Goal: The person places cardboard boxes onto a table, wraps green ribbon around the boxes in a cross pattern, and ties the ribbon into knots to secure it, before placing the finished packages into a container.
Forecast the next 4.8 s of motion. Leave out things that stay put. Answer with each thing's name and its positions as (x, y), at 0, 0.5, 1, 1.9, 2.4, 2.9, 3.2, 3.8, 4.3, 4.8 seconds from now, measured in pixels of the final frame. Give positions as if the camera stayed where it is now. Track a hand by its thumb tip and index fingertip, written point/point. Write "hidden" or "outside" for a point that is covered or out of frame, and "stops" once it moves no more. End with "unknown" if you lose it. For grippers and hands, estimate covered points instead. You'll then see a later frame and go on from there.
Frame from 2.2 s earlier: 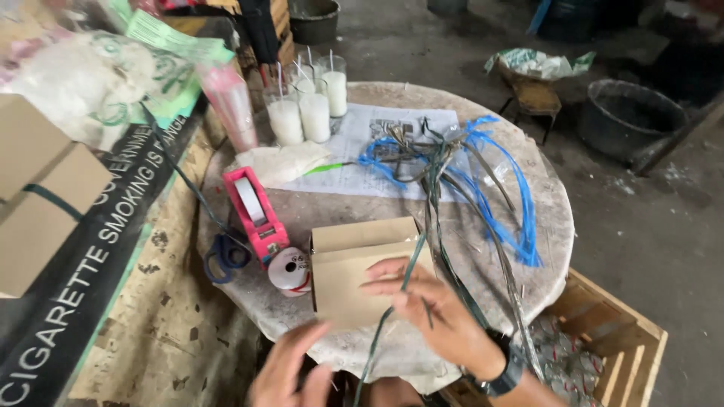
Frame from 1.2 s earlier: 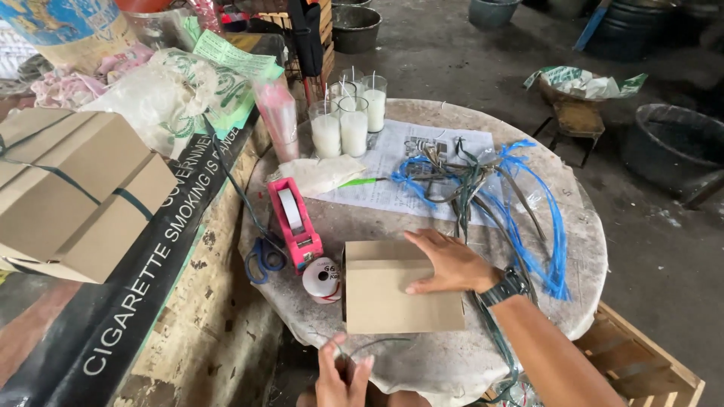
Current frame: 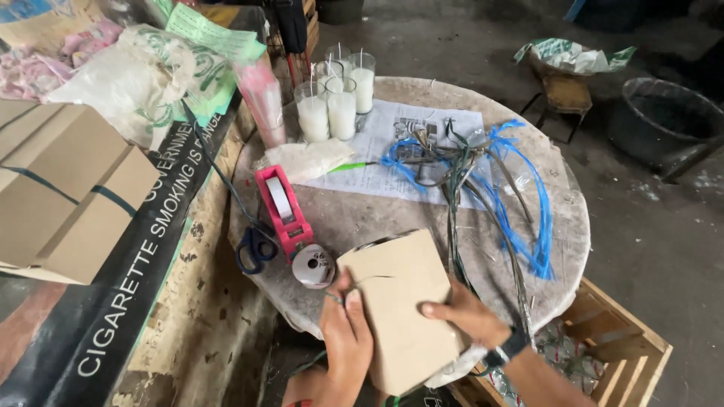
brown cardboard box: (402, 310) hidden hidden (396, 312) (403, 309) (403, 309) (403, 309) (408, 288) (414, 318) (414, 318)
dark green ribbon strip: (360, 284) (403, 290) (381, 298) (344, 311) (342, 328) (352, 336) (462, 280) (435, 253) (429, 263) (433, 262)
left hand: (355, 297)/(350, 277) (391, 302)/(387, 325) (387, 339)/(382, 354) (339, 324)/(332, 329) (341, 333)/(329, 332) (375, 341)/(356, 293) (325, 320)/(320, 298) (441, 361)/(424, 304) (435, 268)/(439, 260) (435, 270)/(430, 270)

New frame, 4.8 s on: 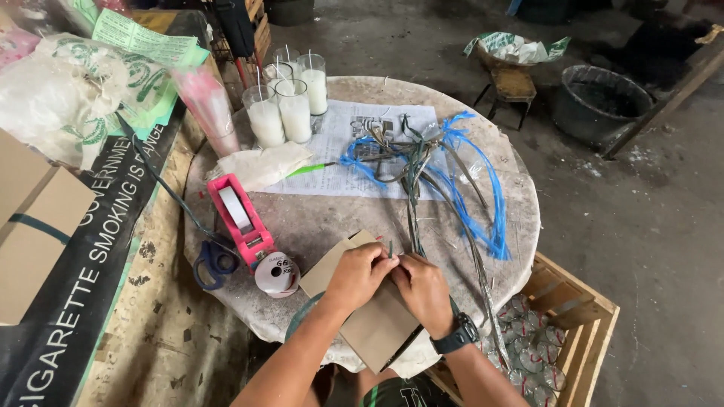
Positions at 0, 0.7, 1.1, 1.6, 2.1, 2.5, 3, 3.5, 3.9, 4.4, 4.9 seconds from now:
dark green ribbon strip: (391, 256) (347, 301) (372, 298) (402, 294) (406, 304) (409, 302) (400, 289) (411, 282) (416, 292) (426, 309) (426, 309)
left hand: (394, 263)/(389, 264) (383, 269)/(385, 261) (407, 257)/(406, 257) (367, 276)/(360, 274) (390, 288)/(384, 286) (385, 267)/(386, 277) (394, 270)/(392, 283) (409, 255)/(405, 256) (406, 245)/(399, 256) (423, 267)/(415, 265) (418, 255)/(412, 254)
right hand: (396, 267)/(392, 262) (385, 264)/(379, 269) (372, 281)/(370, 280) (371, 271)/(364, 274) (393, 277)/(386, 266) (410, 265)/(403, 255) (415, 262)/(406, 253) (416, 260)/(415, 256) (424, 281)/(420, 240) (426, 259)/(425, 257) (424, 263)/(420, 265)

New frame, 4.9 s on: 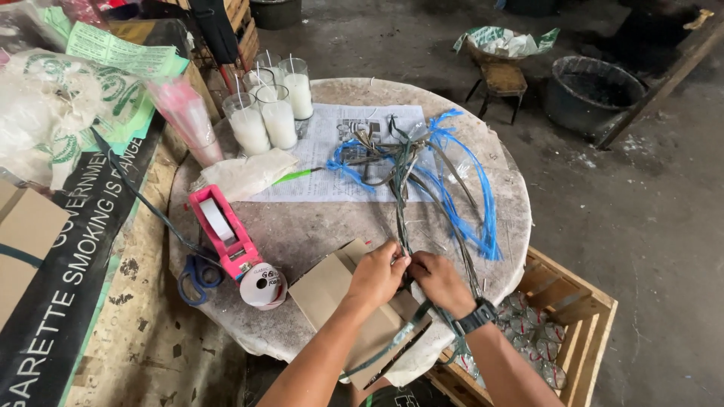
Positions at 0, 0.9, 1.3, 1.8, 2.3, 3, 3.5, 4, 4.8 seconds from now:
dark green ribbon strip: (415, 317) (422, 291) (405, 267) (409, 272) (405, 274) (401, 269) stops
left hand: (405, 261)/(399, 260) (412, 262)/(409, 256) (394, 244)/(389, 241) (409, 253)/(405, 251) (408, 253)/(408, 258) (404, 250)/(405, 256) (406, 253)/(402, 259) stops
right hand: (411, 269)/(408, 271) (423, 269)/(418, 272) (409, 243)/(400, 248) (425, 255)/(416, 260) (420, 252)/(416, 253) (418, 258)/(413, 256) (414, 265)/(412, 260) (417, 267)/(415, 262) (410, 268)/(411, 262)

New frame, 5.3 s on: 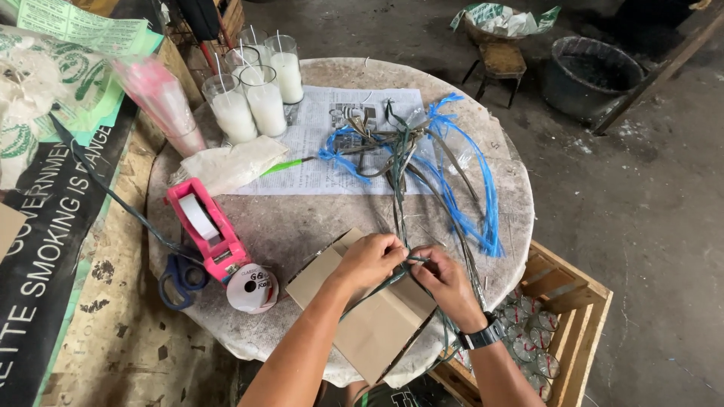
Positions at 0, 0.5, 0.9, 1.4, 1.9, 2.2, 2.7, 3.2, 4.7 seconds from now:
dark green ribbon strip: (402, 269) (405, 269) (414, 277) (409, 278) (407, 281) (407, 276) (390, 275) (379, 282) (380, 286)
left hand: (406, 255)/(401, 261) (398, 264)/(404, 261) (404, 270)/(407, 265) (405, 260)/(399, 264) (408, 250)/(396, 252) (408, 259)/(406, 258) (381, 262)/(387, 272) (352, 299)/(355, 300) (348, 306)/(348, 312)
right hand: (416, 266)/(410, 261) (424, 255)/(419, 265) (434, 263)/(430, 270) (435, 271)/(433, 281) (432, 286)/(425, 286) (430, 252)/(431, 260) (402, 263)/(406, 275) (417, 260)/(400, 254) (423, 247)/(423, 252)

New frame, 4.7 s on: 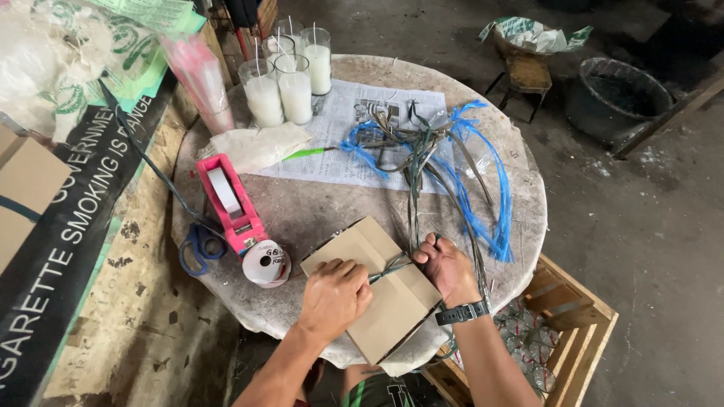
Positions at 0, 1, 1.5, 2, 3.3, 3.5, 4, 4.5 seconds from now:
brown cardboard box: (376, 289) (376, 289) (366, 293) (360, 281) (352, 267) stops
dark green ribbon strip: (390, 268) (378, 269) (376, 276) (369, 269) (362, 260) (364, 263) (355, 261) (348, 269)
left hand: (359, 280)/(358, 286) (340, 287)/(344, 292) (321, 315)/(330, 328) (304, 279)/(312, 286) (335, 296)/(332, 302) (332, 298)/(333, 300) (290, 304)/(295, 315) (304, 338)/(307, 350)
right hand: (434, 238)/(434, 242) (449, 281)/(439, 273) (419, 288)/(420, 253) (404, 336)/(406, 283) (381, 257)/(379, 263) (382, 260)/(379, 263) (372, 273)/(396, 253) (369, 288)/(383, 259)

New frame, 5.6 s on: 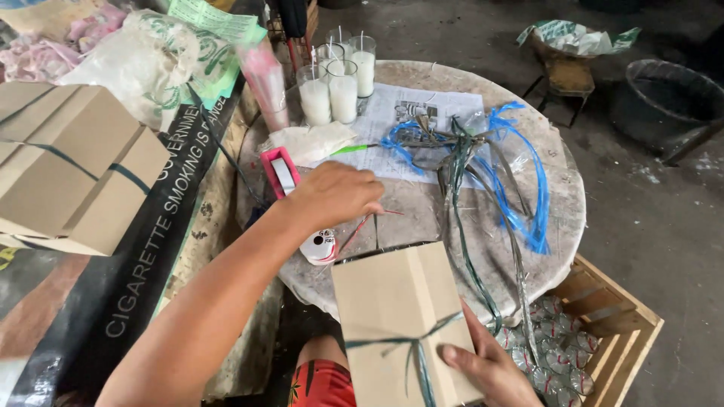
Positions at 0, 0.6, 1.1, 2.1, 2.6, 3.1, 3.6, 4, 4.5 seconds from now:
brown cardboard box: (407, 333) (398, 265) (396, 264) (393, 264) (394, 264) (395, 267) (393, 267) (396, 272) (396, 272)
dark green ribbon strip: (415, 340) (401, 265) (397, 266) (393, 269) (390, 270) (394, 272) (388, 269) (395, 273) (395, 268)
left hand: (380, 214)/(363, 201) (387, 258)/(383, 264) (391, 280)/(391, 282) (396, 293)/(401, 298) (403, 303)/(408, 303) (397, 307)/(400, 303) (392, 306)/(397, 301) (371, 287)/(367, 276) (390, 283)/(389, 271)
right hand: (445, 347)/(441, 292) (422, 277)/(438, 252) (422, 269)/(422, 262) (408, 272)/(401, 269) (409, 277)/(394, 276) (406, 287)/(400, 279) (399, 271)/(395, 270) (399, 273)/(395, 275) (406, 273)/(399, 279)

